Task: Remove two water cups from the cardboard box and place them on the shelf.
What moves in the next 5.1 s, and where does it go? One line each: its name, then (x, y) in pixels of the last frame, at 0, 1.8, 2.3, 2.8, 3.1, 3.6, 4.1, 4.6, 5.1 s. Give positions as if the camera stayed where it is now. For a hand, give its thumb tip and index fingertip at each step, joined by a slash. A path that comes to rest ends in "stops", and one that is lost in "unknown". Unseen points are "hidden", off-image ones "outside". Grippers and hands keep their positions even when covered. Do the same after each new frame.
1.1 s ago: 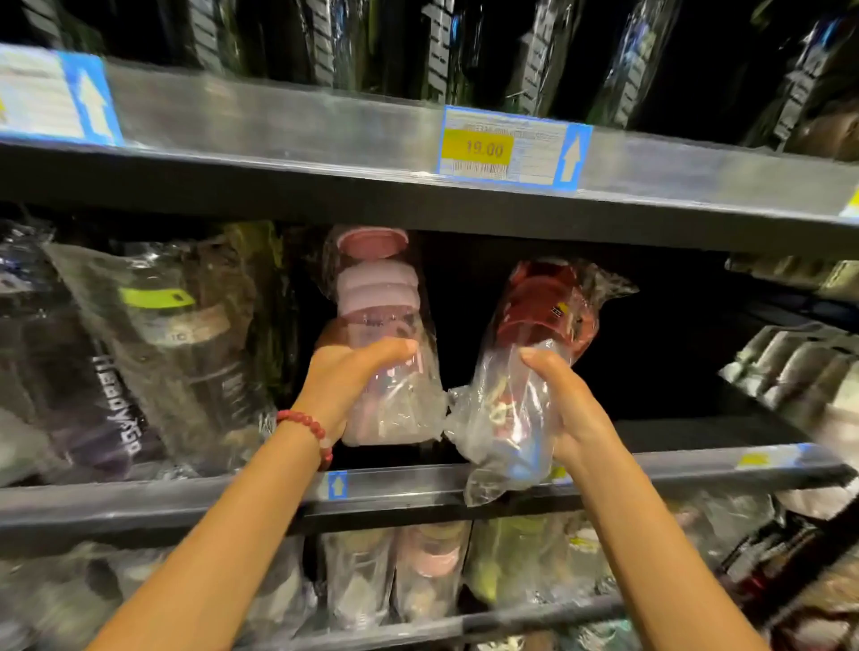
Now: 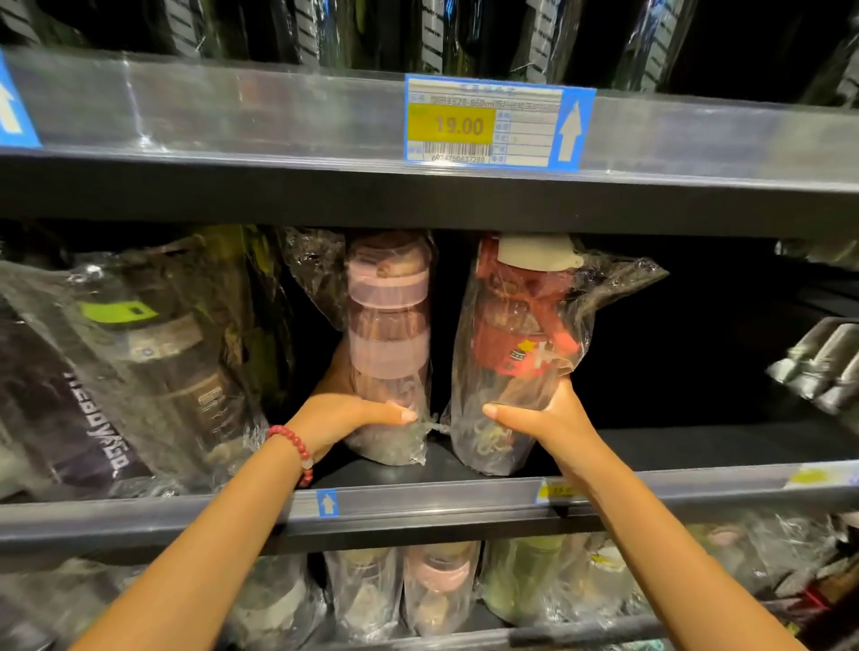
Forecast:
clear bottle with pink lid and band: (389, 349) (364, 319) (365, 317) (369, 315) (364, 323) (364, 323) hidden hidden hidden
clear bottle with red lid and band: (511, 353) (455, 318) (457, 317) (454, 319) (452, 319) (452, 319) hidden hidden hidden
left hand: (421, 426)/(403, 401) (386, 379)/(337, 336) (389, 380)/(336, 334) (315, 443)/(336, 467) (393, 440)/(352, 398) outside unknown
right hand: (479, 407)/(503, 368) (432, 378)/(467, 334) (436, 380)/(470, 337) (435, 385)/(458, 346) (458, 438)/(477, 382) outside outside unknown

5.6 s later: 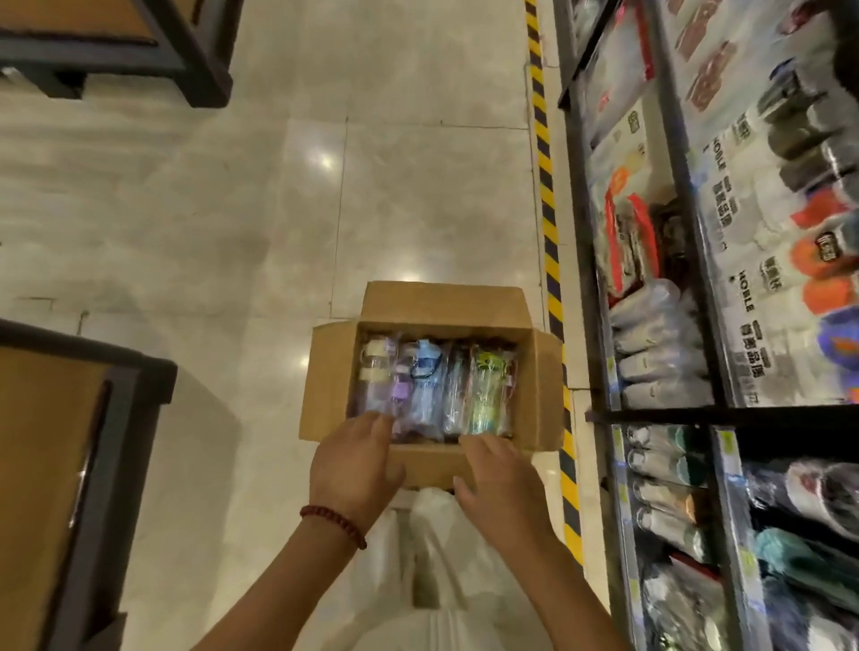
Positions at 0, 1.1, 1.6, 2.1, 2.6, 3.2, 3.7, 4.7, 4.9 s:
large clear bottle with cream band and purple latch: (377, 377) (379, 383) (382, 389) (415, 349) (449, 268) (574, 267) outside hidden hidden
large green bottle: (489, 392) (487, 390) (483, 392) (483, 355) (582, 293) outside outside hidden hidden
left hand: (399, 490)/(391, 447) (398, 386)/(362, 369) (401, 384)/(371, 371) (438, 350)/(411, 323) (495, 278)/(449, 206) (656, 323)/(618, 152) outside/(851, 640) unknown
right hand: (453, 490)/(457, 456) (466, 396)/(492, 401) (468, 384)/(491, 387) (470, 355)/(487, 348) (568, 317)/(580, 276) (787, 461)/outside outside unknown

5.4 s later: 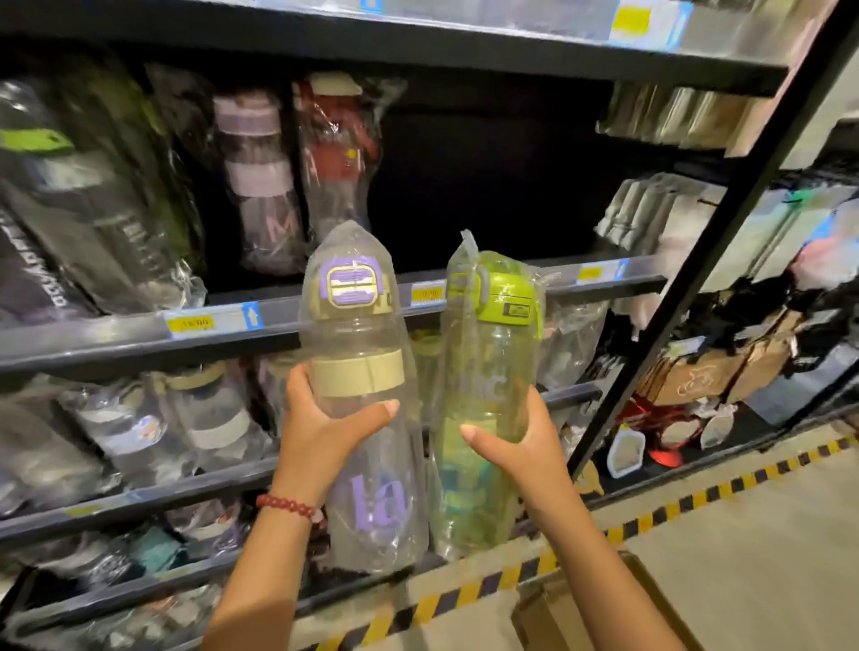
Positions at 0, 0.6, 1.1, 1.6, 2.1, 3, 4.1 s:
large clear bottle with cream band and purple latch: (362, 403) (280, 242) (297, 206) (320, 189) (293, 198) (227, 199) (234, 203)
large green bottle: (486, 403) (415, 246) (459, 195) (507, 182) (451, 200) (361, 200) (346, 200)
left hand: (394, 409)/(342, 354) (308, 222)/(295, 225) (312, 155)/(277, 181) (348, 171)/(290, 171) (326, 200)/(273, 188) (289, 211)/(193, 190) (287, 262)/(193, 217)
right hand: (456, 430)/(500, 366) (398, 234)/(409, 228) (449, 173)/(450, 185) (469, 187)/(498, 183) (412, 228)/(452, 197) (330, 248)/(377, 219) (323, 266)/(366, 228)

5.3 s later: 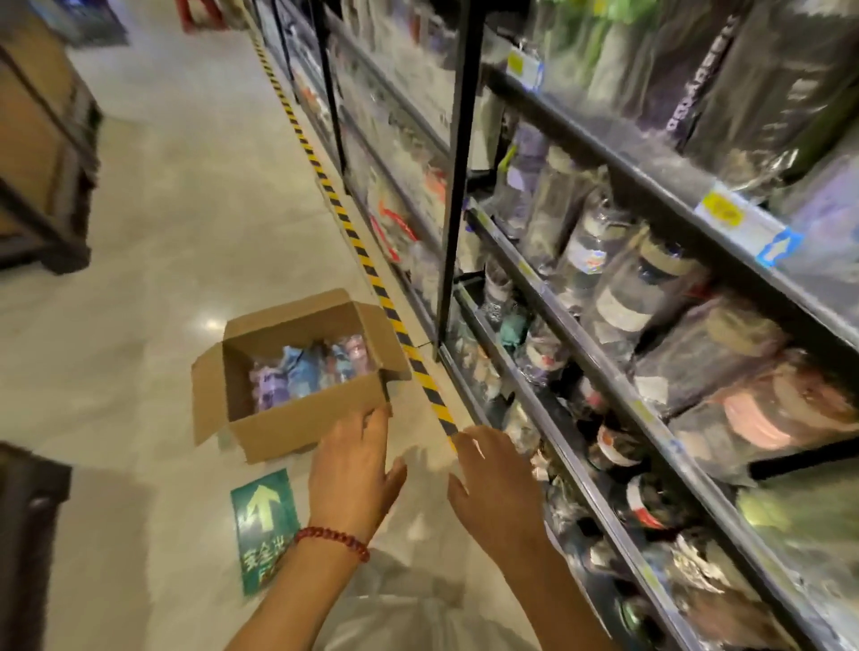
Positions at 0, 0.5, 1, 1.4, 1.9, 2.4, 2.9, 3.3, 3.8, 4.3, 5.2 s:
purple bottle with flower-patterned band: (272, 389) (272, 389) (272, 389) (272, 389) (272, 389) (276, 394) (275, 393) (263, 386) (235, 308) (189, 189) (253, 172)
smoky gray bottle with black lid: (326, 366) (326, 366) (326, 366) (326, 366) (326, 366) (324, 370) (324, 368) (323, 364) (287, 297) (265, 176) (336, 191)
left hand: (400, 477)/(386, 428) (224, 401)/(211, 362) (190, 363)/(174, 340) (228, 304)/(219, 290) (273, 349)/(262, 344) (288, 390)/(263, 399) (287, 390)/(268, 396) (273, 375)/(260, 391) (246, 302)/(230, 310) (202, 180)/(191, 186) (250, 171)/(270, 168)
right hand: (448, 500)/(454, 453) (263, 391)/(263, 369) (226, 332)/(225, 317) (259, 290)/(255, 278) (308, 337)/(308, 333) (309, 372)/(333, 363) (307, 370)/(329, 365) (309, 365)/(328, 358) (269, 293)/(296, 290) (238, 171)/(278, 171) (295, 181)/(365, 184)

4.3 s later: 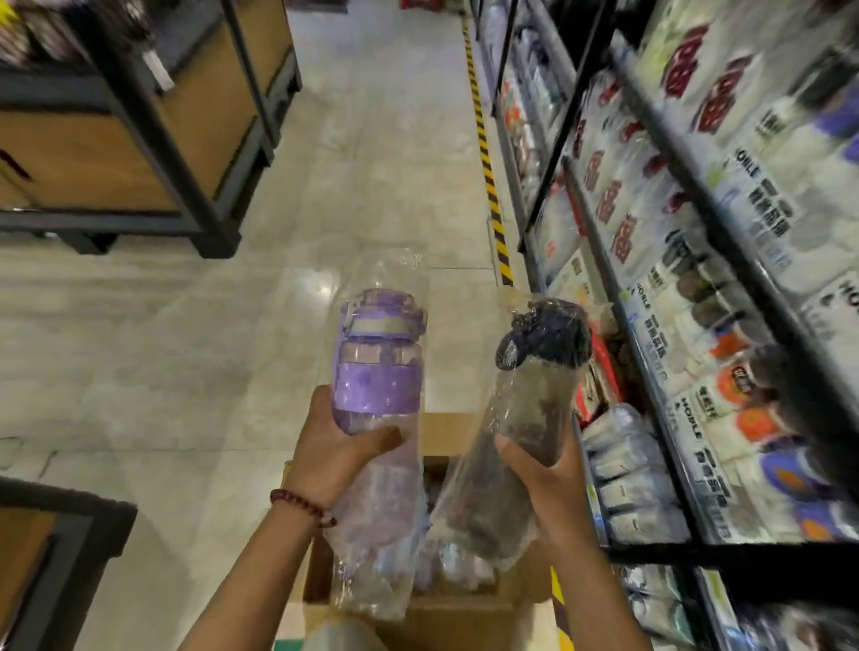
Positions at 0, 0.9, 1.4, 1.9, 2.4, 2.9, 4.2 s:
purple bottle with flower-patterned band: (377, 423) outside hidden hidden hidden hidden hidden
smoky gray bottle with black lid: (519, 430) outside hidden hidden hidden hidden hidden
left hand: (408, 438)/(379, 396) outside/(610, 595) unknown
right hand: (484, 443)/(534, 395) outside unknown

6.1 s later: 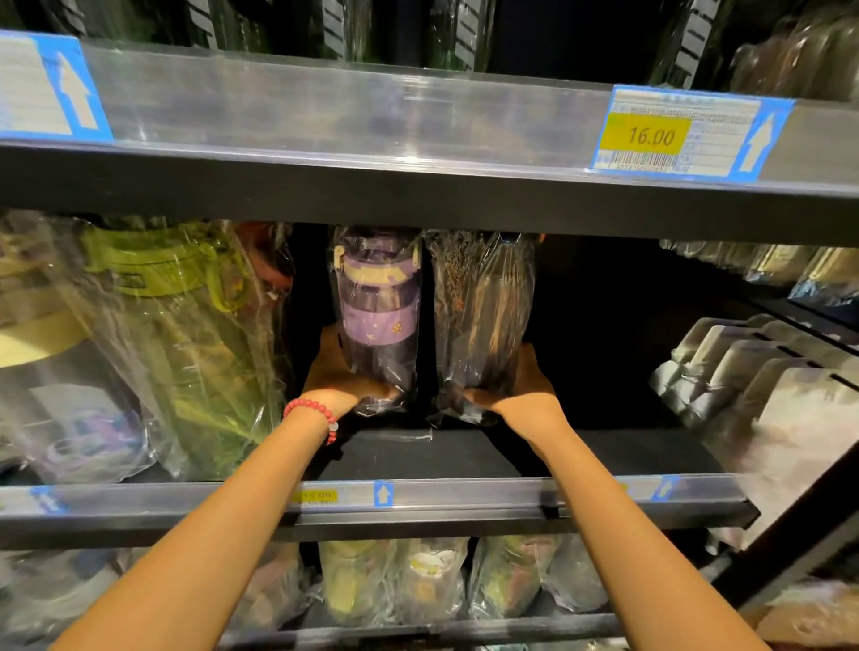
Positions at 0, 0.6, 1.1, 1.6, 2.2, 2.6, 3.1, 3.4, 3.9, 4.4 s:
left hand: (395, 392)/(346, 332) (395, 390)/(348, 327) (390, 393)/(347, 337) (372, 443)/(322, 387) outside unknown
right hand: (460, 390)/(499, 346) (455, 386)/(494, 343) (458, 386)/(494, 338) (454, 428)/(477, 371) outside unknown

